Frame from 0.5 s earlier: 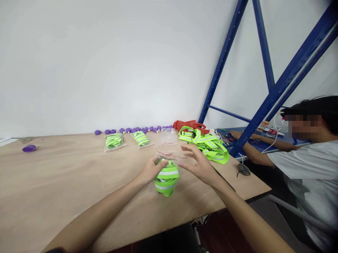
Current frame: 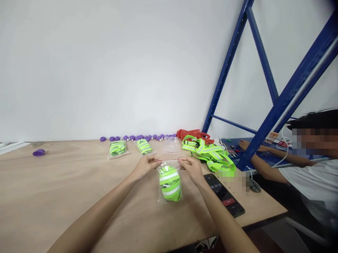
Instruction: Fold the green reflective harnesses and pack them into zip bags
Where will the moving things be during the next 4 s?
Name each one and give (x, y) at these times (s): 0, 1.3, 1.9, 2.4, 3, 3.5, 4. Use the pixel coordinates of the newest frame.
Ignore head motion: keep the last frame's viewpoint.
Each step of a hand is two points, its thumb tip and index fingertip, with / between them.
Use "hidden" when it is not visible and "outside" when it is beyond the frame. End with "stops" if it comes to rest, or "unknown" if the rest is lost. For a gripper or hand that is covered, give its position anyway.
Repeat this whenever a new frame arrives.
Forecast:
zip bag with folded green harness: (170, 182) (168, 181) (168, 182) (166, 189) (161, 167) (159, 144) (155, 143)
left hand: (163, 161)/(161, 163) (159, 160)/(154, 164) (160, 161)/(157, 165) (164, 166)/(161, 169) (161, 150)/(158, 154) (161, 154)/(165, 153) (160, 153)/(163, 149)
right hand: (179, 160)/(179, 161) (174, 159)/(174, 162) (173, 162)/(174, 164) (169, 166)/(169, 168) (207, 184)/(211, 170) (211, 187)/(215, 174) (209, 188)/(211, 173)

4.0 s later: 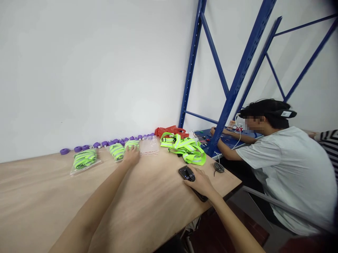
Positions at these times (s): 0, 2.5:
green reflective harness: (190, 150) (170, 81)
right hand: (186, 180)/(187, 165) (190, 33)/(183, 33)

